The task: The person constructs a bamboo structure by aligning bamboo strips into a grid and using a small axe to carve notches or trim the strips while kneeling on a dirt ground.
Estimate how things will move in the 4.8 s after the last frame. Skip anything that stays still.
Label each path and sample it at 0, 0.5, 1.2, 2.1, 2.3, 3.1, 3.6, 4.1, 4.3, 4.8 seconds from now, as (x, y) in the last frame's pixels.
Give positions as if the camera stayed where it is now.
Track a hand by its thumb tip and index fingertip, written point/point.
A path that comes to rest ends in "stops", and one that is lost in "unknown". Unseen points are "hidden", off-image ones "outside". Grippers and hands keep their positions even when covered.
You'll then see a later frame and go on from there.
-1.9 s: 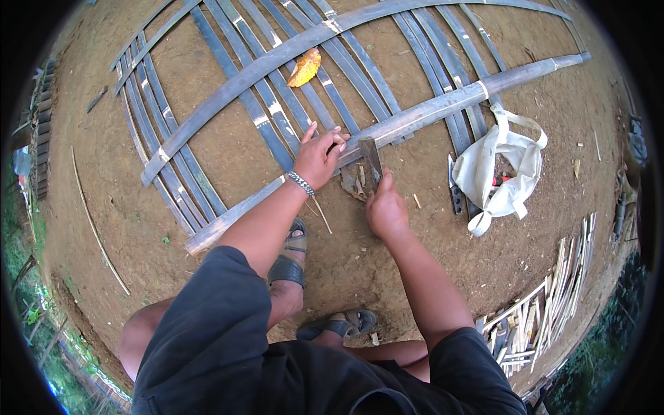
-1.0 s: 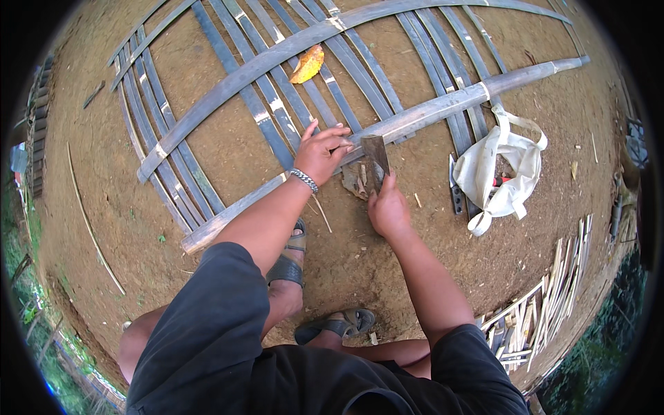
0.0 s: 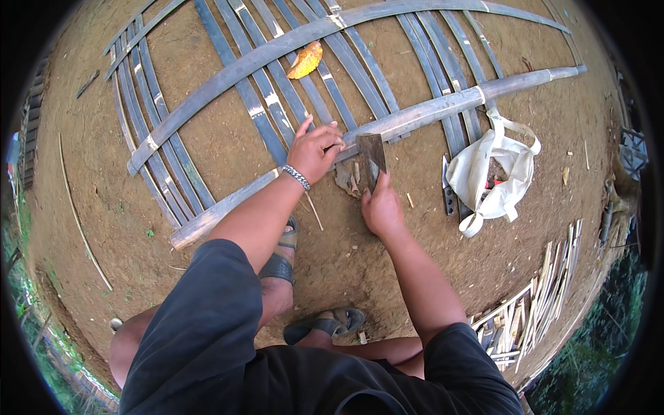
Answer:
small axe: (372, 162) (379, 161) (384, 164) (368, 169) (377, 162) (375, 168) (372, 179) (372, 158) (361, 163) (371, 161)
left hand: (338, 147)/(339, 145) (342, 147)/(343, 146) (341, 146)/(342, 144) (341, 147)/(342, 144) (342, 148)/(342, 145) (343, 155)/(343, 140) (342, 164)/(341, 121) (339, 162)/(339, 116) stops
right hand: (368, 193)/(383, 166) (373, 201)/(387, 175) (373, 198)/(386, 165) (366, 204)/(380, 170) (374, 200)/(387, 166) (378, 205)/(389, 169) (371, 217)/(384, 185) (373, 197)/(382, 158) (371, 200)/(376, 161) (378, 197)/(380, 156)

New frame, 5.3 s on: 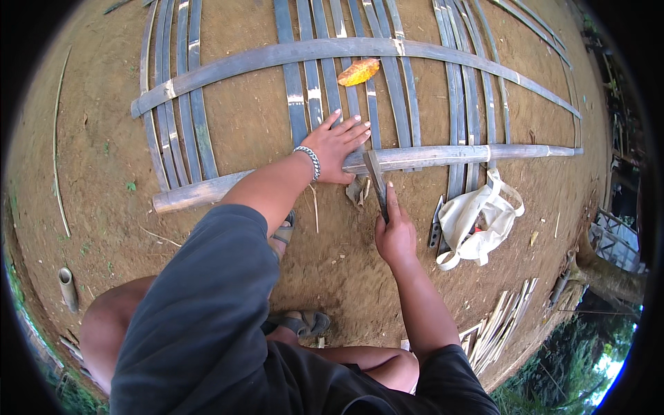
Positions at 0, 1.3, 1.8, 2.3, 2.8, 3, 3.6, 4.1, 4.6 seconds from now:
small axe: (378, 184) (417, 219) (379, 189) (377, 186) (404, 245) (396, 253) (376, 251) stops
left hand: (351, 175)/(366, 131) (349, 174)/(365, 131) (349, 173)/(366, 130) (347, 174)/(364, 131) (340, 157)/(360, 122) (303, 106)/(338, 90) (365, 142)/(376, 140) (355, 146)/(368, 144) (366, 140)/(381, 139)
right hand: (383, 218)/(393, 182) (374, 219)/(388, 209) (371, 218)/(387, 194) (372, 217)/(389, 185) (399, 271)/(417, 247) (393, 280)/(407, 258) (381, 291)/(388, 267) (381, 288)/(392, 267) (378, 284)/(390, 266)

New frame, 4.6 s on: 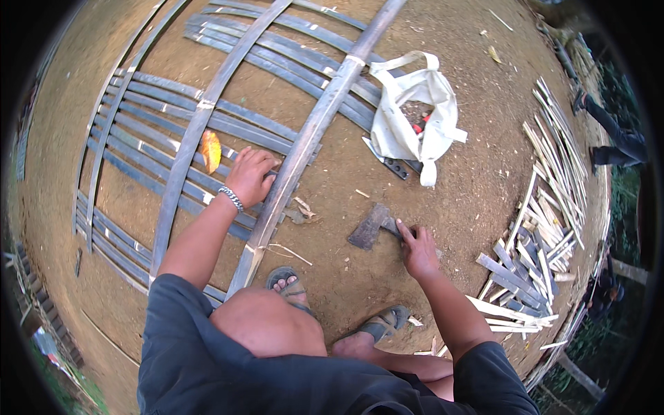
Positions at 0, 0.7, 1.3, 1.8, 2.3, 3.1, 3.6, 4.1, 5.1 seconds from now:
left hand: (269, 177)/(275, 163) (400, 102)/(402, 102) (389, 102)/(392, 102) (285, 154)/(281, 151) (274, 175)/(274, 172) (285, 184)/(283, 182) (284, 184)/(283, 182) (289, 188)/(289, 185) (291, 187)/(289, 182)
right hand: (405, 244)/(398, 223) (390, 244)/(392, 225) (390, 246)/(391, 226) (391, 246)/(394, 224) (400, 244)/(404, 221) (402, 245)/(409, 221) stops

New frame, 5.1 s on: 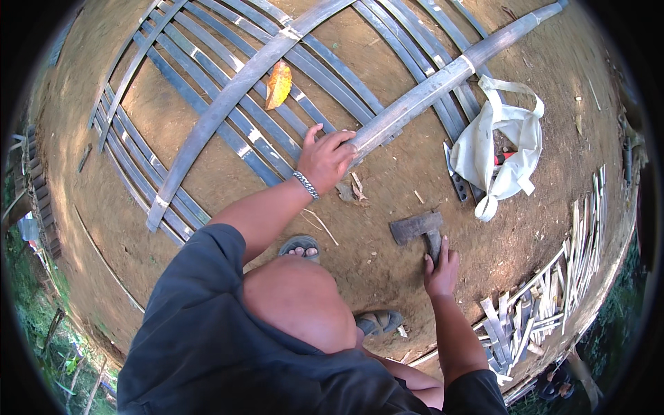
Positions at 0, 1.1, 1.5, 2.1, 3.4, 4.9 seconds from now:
small axe: (422, 227) (423, 227) (423, 228) (387, 185) (398, 188) (390, 186)
right hand: (427, 258)/(446, 237) (426, 258)/(446, 237) (424, 259)/(440, 242) (377, 211)/(389, 187) (384, 218)/(394, 195) (380, 218)/(393, 196)

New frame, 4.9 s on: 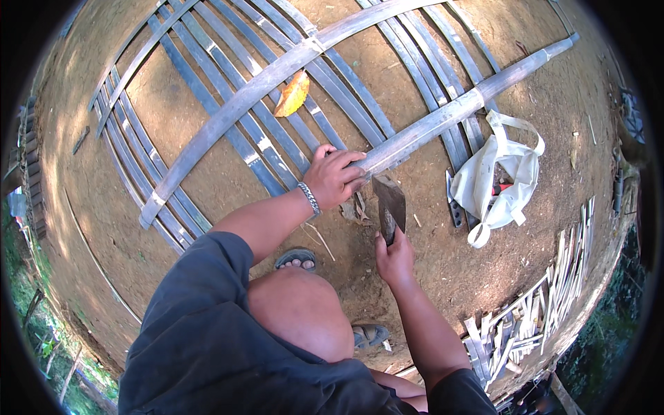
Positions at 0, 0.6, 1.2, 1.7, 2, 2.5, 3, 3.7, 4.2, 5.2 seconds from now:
small axe: (390, 206) (387, 199) (392, 200) (405, 207) (397, 205) (387, 213) (416, 190) (394, 196) (384, 206) (402, 202)
left hand: (358, 183)/(361, 172) (357, 195)/(361, 152) (350, 196)/(349, 149) (348, 194)/(349, 149) unknown
right hand: (378, 236)/(392, 217) (379, 231)/(391, 206) (380, 231)/(392, 204) (383, 230)/(396, 205) (381, 234)/(394, 206) (382, 235)/(390, 210) (396, 217)/(405, 201) (382, 227)/(392, 209) (385, 235)/(394, 208) (386, 230)/(397, 200)

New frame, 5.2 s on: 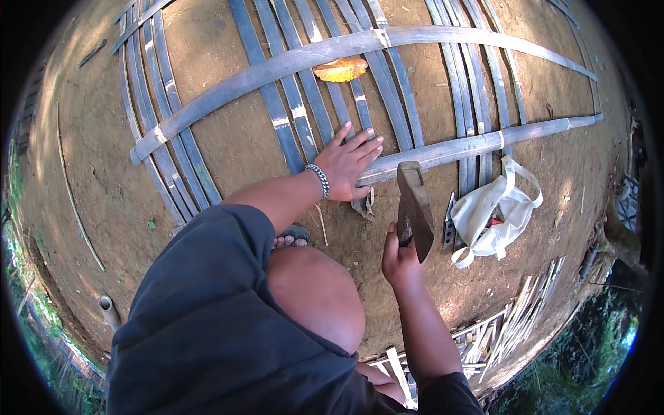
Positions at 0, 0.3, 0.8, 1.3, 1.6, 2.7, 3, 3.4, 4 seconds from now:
small axe: (414, 210) (413, 199) (411, 235) (408, 222) (396, 199) (385, 195) (412, 232) (401, 215) (412, 263)
left hand: (366, 187)/(377, 146) (366, 189)/(378, 148) (366, 188)/(378, 147) (366, 189)/(378, 145) (367, 188)/(376, 140) (364, 188)/(373, 140) (364, 188)/(372, 141) (364, 188)/(373, 140) (363, 151)/(376, 141)
right hand: (391, 230)/(410, 206) (389, 229)/(407, 205) (385, 234)/(396, 213) (383, 233)/(389, 223) (381, 226)/(395, 211) (376, 221)/(392, 205) (378, 225)/(394, 208) (380, 221)/(392, 205) (392, 278)/(410, 265)

